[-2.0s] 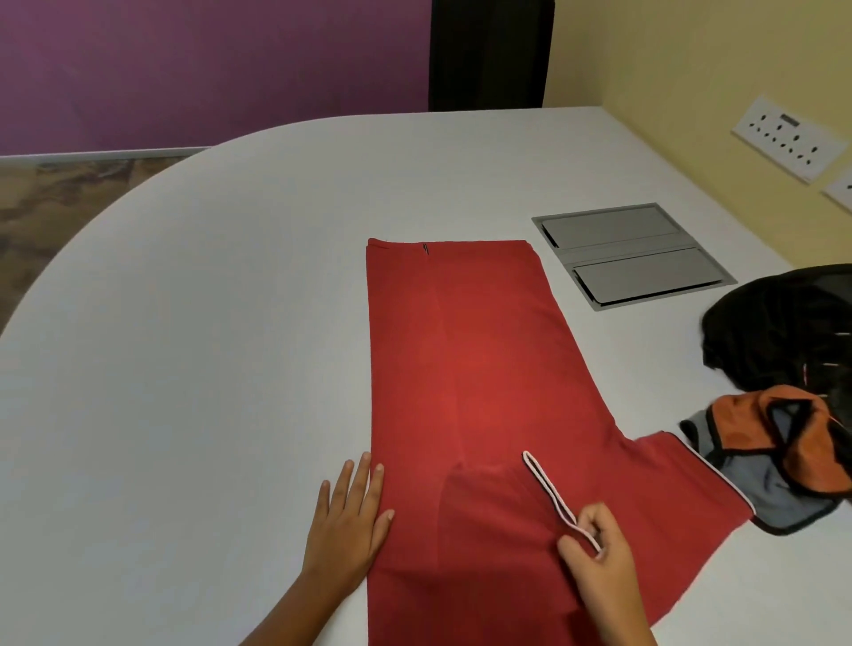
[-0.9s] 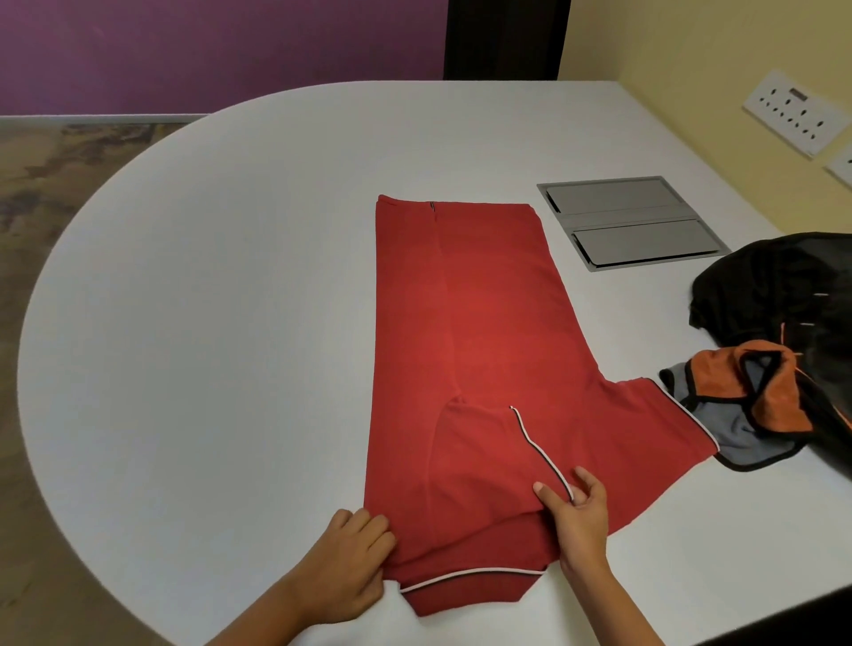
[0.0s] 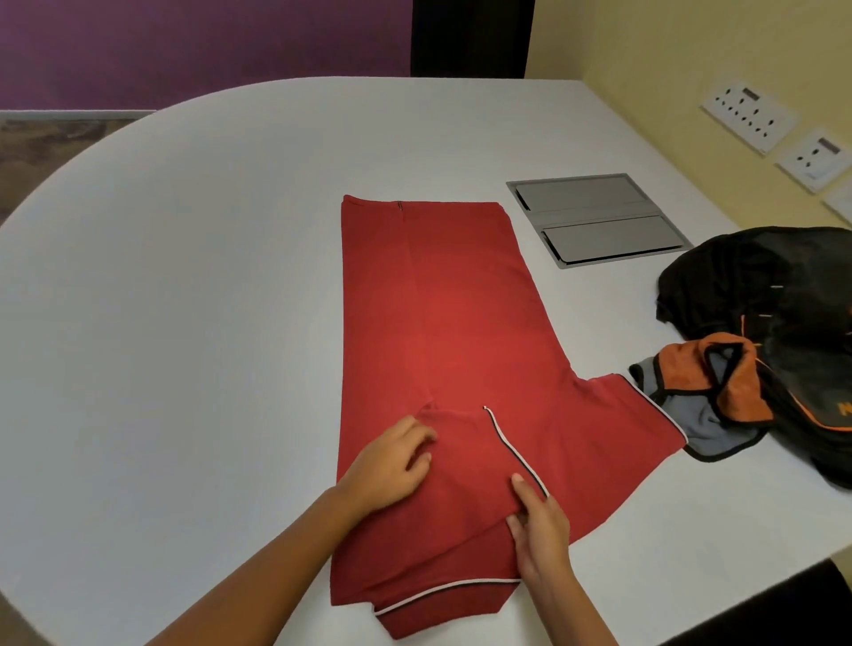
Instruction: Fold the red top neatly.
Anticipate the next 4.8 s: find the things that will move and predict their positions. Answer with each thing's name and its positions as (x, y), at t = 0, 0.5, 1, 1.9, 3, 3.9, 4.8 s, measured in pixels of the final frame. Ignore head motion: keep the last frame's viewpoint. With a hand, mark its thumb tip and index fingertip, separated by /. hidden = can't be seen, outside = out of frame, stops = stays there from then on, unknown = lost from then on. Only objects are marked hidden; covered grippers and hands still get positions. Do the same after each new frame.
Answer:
left hand: (433, 451)/(439, 440) (436, 383)/(424, 402) (430, 414)/(424, 396) (431, 414)/(445, 390) (403, 495)/(384, 445) (388, 453)/(382, 459) (471, 466)/(436, 446)
right hand: (516, 478)/(519, 475) (441, 553)/(427, 514) (486, 528)/(472, 503) (499, 526)/(493, 517) (450, 515)/(473, 474) (487, 488)/(502, 464) (637, 431)/(642, 442)

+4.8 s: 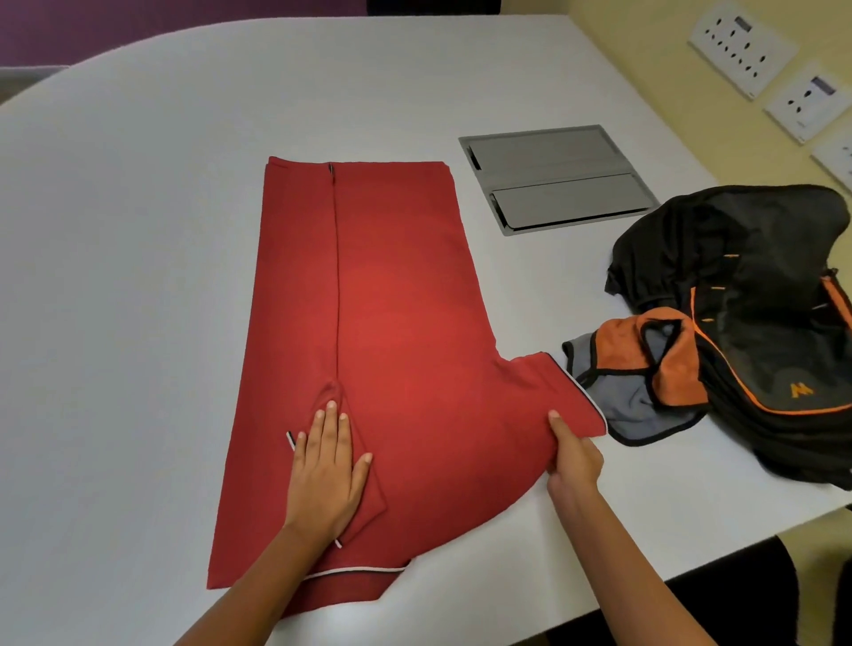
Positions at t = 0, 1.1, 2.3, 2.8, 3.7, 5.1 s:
red polo shirt: (379, 373) (326, 385) (326, 385) (324, 380) (353, 300) (330, 292)
left hand: (364, 451)/(340, 427) (304, 425)/(304, 418) (253, 428)/(250, 442) (285, 354)/(285, 347) (370, 176)/(367, 187) (339, 155)/(340, 146)
right hand: (549, 415)/(555, 426) (426, 518)/(434, 471) (433, 549)/(425, 550) (418, 417)/(409, 420) (388, 195)/(395, 187) (363, 173)/(342, 143)

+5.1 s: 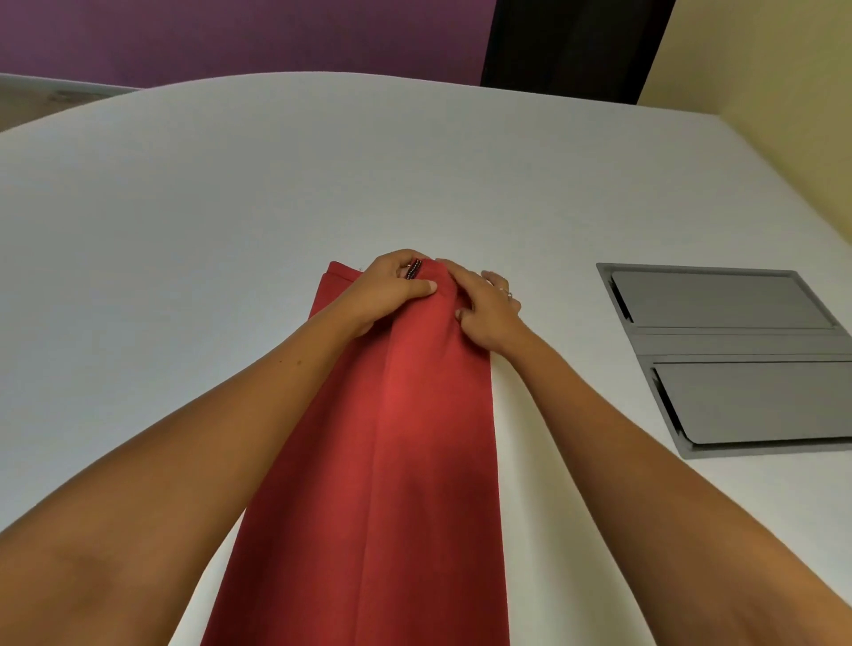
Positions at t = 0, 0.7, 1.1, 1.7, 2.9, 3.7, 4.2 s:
red polo shirt: (379, 533) (376, 535) (382, 531) (379, 549) outside outside outside
left hand: (435, 286)/(438, 269) (429, 289)/(427, 274) (427, 291)/(425, 263) (411, 418)/(404, 374) outside outside outside
right hand: (463, 311)/(440, 262) (476, 288)/(488, 296) (481, 291)/(493, 280) (425, 383)/(432, 363) outside outside outside

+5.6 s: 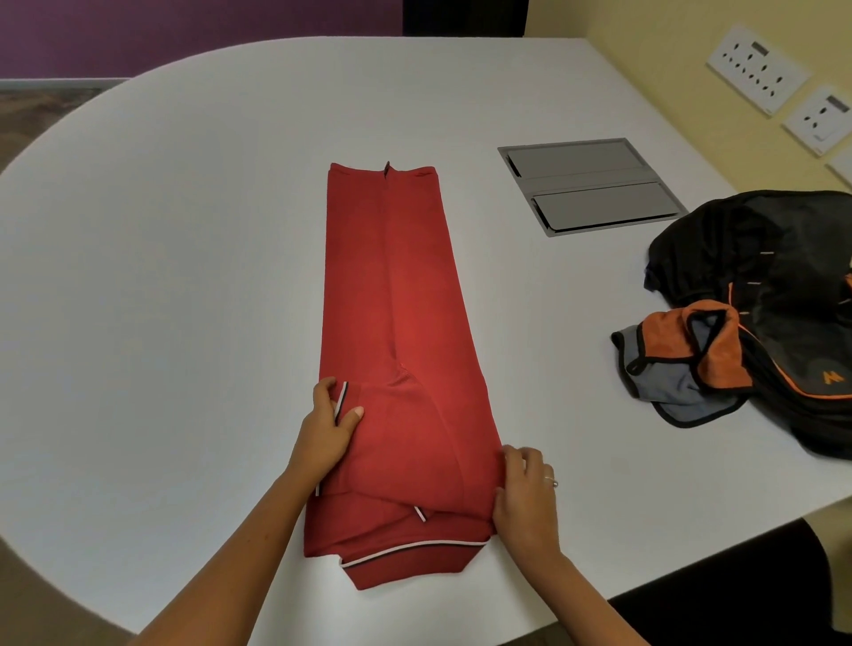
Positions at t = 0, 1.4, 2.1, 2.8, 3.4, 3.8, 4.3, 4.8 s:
left hand: (361, 408)/(335, 376) (408, 434)/(398, 433) (392, 451)/(381, 465) (377, 443)/(356, 416) (357, 458)/(336, 437) (369, 457)/(349, 433) (358, 409)/(338, 391) (368, 339)/(354, 317)
right hand: (502, 496)/(499, 458) (432, 449)/(437, 426) (390, 441)/(394, 407) (441, 452)/(458, 412) (445, 452)/(469, 417) (421, 446)/(446, 408) (440, 391)/(440, 382) (417, 335)/(432, 313)

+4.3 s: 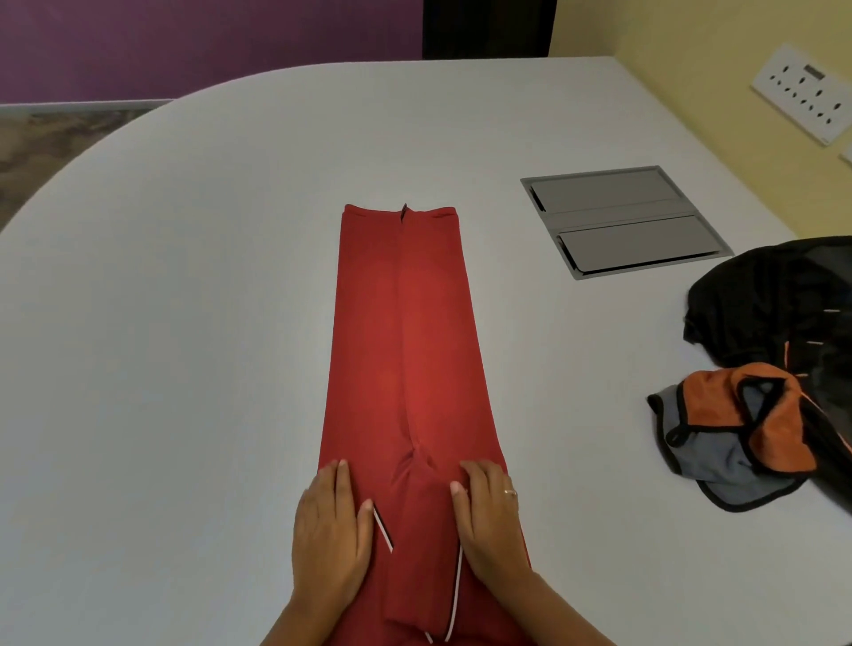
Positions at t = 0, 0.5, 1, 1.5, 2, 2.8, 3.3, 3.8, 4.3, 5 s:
red polo shirt: (410, 446) (410, 446) (410, 446) (410, 446) (410, 446) (407, 387) (414, 389) (413, 383) (413, 413) (414, 429)
left hand: (366, 491)/(345, 464) (379, 400)/(365, 372) (393, 326)/(386, 304) (383, 260)/(376, 237) (384, 227)/(379, 206) (359, 209)/(365, 209) (345, 290)/(352, 297) (365, 278)/(336, 283) (375, 356)/(358, 368) (383, 385)/(356, 391)
right hand: (457, 474)/(457, 456) (433, 396)/(449, 368) (409, 331)/(419, 309) (416, 264)/(423, 245) (413, 231)/(422, 212) (444, 217)/(449, 217) (471, 276)/(461, 278) (445, 277)/(457, 267) (450, 351)/(460, 357) (444, 381)/(463, 378)

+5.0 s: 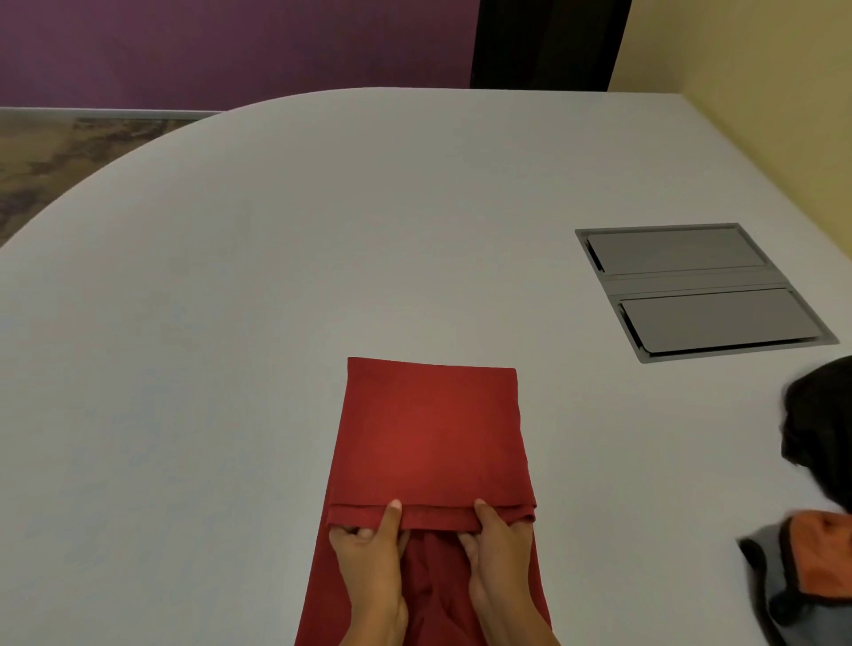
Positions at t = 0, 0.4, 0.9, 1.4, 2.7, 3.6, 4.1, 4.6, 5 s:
red polo shirt: (430, 533) (429, 542) (428, 545) (428, 539) (426, 537) (441, 514) stops
left hand: (398, 500)/(363, 500) (360, 499)/(315, 491) (365, 387)/(337, 367) (351, 366)/(326, 338) (379, 375)/(367, 369) (344, 421)/(340, 417) (331, 608)/(315, 592) (316, 501)/(325, 529) (364, 447)/(377, 464)
right hand: (475, 499)/(498, 490) (500, 503)/(537, 491) (500, 403)/(531, 388) (515, 383)/(523, 354) (481, 391)/(491, 382) (568, 409)/(552, 388) (531, 623)/(553, 604) (544, 516)/(560, 565) (515, 451)/(513, 483)

